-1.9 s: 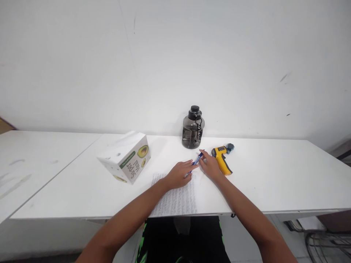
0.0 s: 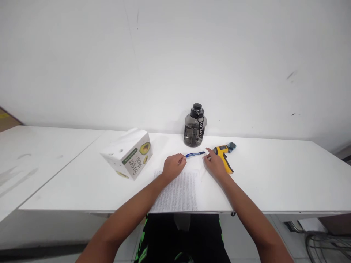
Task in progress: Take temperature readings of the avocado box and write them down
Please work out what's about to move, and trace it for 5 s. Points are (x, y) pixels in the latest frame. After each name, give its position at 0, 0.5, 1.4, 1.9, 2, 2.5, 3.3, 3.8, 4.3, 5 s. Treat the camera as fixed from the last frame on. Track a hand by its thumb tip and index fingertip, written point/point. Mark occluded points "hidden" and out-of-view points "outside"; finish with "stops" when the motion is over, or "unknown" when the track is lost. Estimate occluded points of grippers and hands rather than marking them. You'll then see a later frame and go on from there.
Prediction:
white avocado box: (129, 154) (129, 154) (132, 152) (188, 156) (184, 153) (175, 153) (177, 151) (176, 152) (177, 152) (156, 144)
yellow infrared thermometer: (223, 156) (223, 152) (219, 151) (216, 172) (205, 169) (192, 174) (194, 171) (195, 171) (196, 171) (207, 154)
left hand: (184, 158)/(184, 163) (180, 157)/(180, 164) (139, 158)/(120, 156) (180, 162)/(169, 147) (176, 160)/(164, 147) (167, 162)/(157, 149) (169, 169)/(157, 151) (169, 169)/(157, 151) (170, 169)/(157, 151) (159, 149)/(140, 147)
right hand: (205, 157)/(204, 149) (217, 153)/(224, 154) (217, 150)/(223, 144) (208, 160)/(209, 153) (202, 169)/(202, 165) (191, 182)/(191, 174) (193, 179)/(192, 172) (192, 179)/(195, 175) (193, 179)/(198, 177) (199, 161)/(203, 159)

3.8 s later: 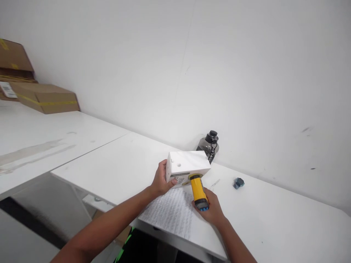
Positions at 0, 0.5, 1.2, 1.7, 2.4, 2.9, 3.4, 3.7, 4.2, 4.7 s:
white avocado box: (186, 167) (187, 167) (171, 154) (168, 152) stops
yellow infrared thermometer: (199, 192) (199, 193) (214, 178) (225, 177) (220, 180) stops
left hand: (176, 180)/(169, 160) (177, 181)/(169, 161) (172, 159)/(156, 153) (171, 160)/(155, 153) (171, 159)/(155, 151) (170, 156)/(152, 149) stops
right hand: (193, 200)/(197, 198) (195, 201)/(200, 200) (204, 184)/(209, 184) (213, 177)/(218, 181) (219, 176)/(217, 181) (235, 176)/(220, 176) (227, 177)/(220, 178) (225, 177)/(219, 177) (226, 176)/(219, 182) (222, 177)/(217, 179)

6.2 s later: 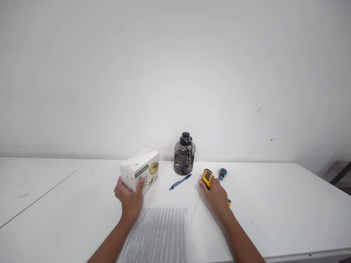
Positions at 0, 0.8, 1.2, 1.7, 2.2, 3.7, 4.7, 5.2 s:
yellow infrared thermometer: (208, 180) (216, 189) stops
blue pen: (180, 182) (178, 183) (177, 184) (200, 201) (200, 199) (200, 201) (199, 204) (180, 193)
left hand: (143, 177)/(121, 175) (147, 178)/(126, 174) (167, 196)/(163, 184) (181, 224)/(187, 205) (179, 219)/(183, 200) (180, 219)/(184, 200) (177, 209)/(180, 200) (159, 186)/(156, 179)
right hand: (203, 180)/(209, 178) (192, 183)/(184, 175) (189, 180)/(185, 179) (192, 192)/(192, 202) (186, 196)/(191, 207) (186, 199)/(191, 210) (189, 193)/(189, 192) (200, 187)/(200, 182)

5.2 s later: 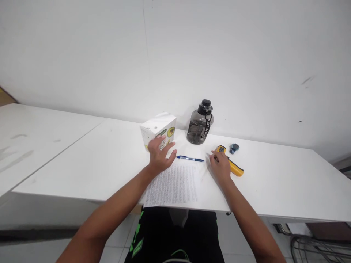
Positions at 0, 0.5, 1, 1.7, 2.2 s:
white avocado box: (159, 130) (159, 130) (159, 134) (180, 145) (182, 144)
yellow infrared thermometer: (228, 159) (225, 154) (219, 155) (199, 165) (200, 164)
left hand: (174, 149)/(170, 143) (166, 138)/(142, 128) (155, 133)/(146, 131) (177, 150)/(163, 137) (180, 154)/(165, 138)
right hand: (211, 156)/(210, 151) (220, 158)/(229, 154) (213, 157)/(222, 157) (199, 175)/(197, 165) (200, 174)/(198, 166)

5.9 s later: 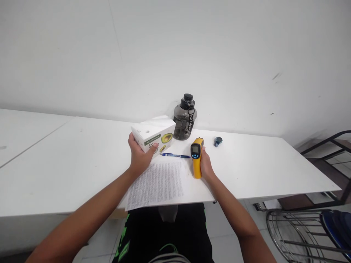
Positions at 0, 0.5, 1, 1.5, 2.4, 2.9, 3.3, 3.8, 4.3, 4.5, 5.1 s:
yellow infrared thermometer: (197, 154) (206, 148) (202, 150) (201, 153) stops
blue pen: (175, 156) (175, 156) (175, 156) (175, 156) (181, 153) (182, 153) (181, 159) (198, 166) (195, 164) stops
left hand: (158, 144)/(135, 131) (158, 145)/(136, 131) (160, 147)/(137, 134) (158, 145)/(132, 131) (166, 158)/(169, 154) (164, 155)/(165, 155) (169, 163)/(172, 160) (174, 164)/(176, 162) (174, 165)/(177, 164) (174, 165)/(177, 163) (175, 165)/(178, 160)
right hand: (204, 144)/(195, 154) (208, 145)/(218, 142) (204, 148)/(207, 142) (188, 158)/(186, 158) (195, 153)/(191, 150) (196, 153)/(193, 150) (188, 157)/(187, 157) (183, 158)/(182, 165) (181, 161)/(184, 170) stops

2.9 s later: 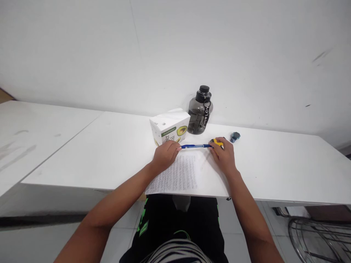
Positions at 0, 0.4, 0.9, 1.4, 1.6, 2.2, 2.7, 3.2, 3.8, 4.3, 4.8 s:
blue pen: (196, 146) (195, 152) (213, 160) (209, 158) (209, 157) (209, 157) (210, 157) (210, 157) (211, 162) (189, 151) (191, 150)
left hand: (178, 147)/(180, 147) (183, 155)/(186, 152) (188, 156)/(190, 154) (188, 157)/(191, 156) (188, 157)/(191, 156) (188, 157)/(191, 153) (188, 158)/(192, 153) (189, 158)/(192, 154) (189, 159)/(192, 154) (165, 138)/(162, 133) unknown
right hand: (210, 146)/(207, 144) (202, 150)/(201, 150) (197, 151)/(195, 158) (195, 154)/(198, 163) (195, 154)/(198, 162) (195, 154)/(198, 162) (195, 154)/(197, 163) (196, 153)/(201, 163) (195, 154)/(195, 156) (199, 153)/(197, 145) (208, 149)/(206, 146)

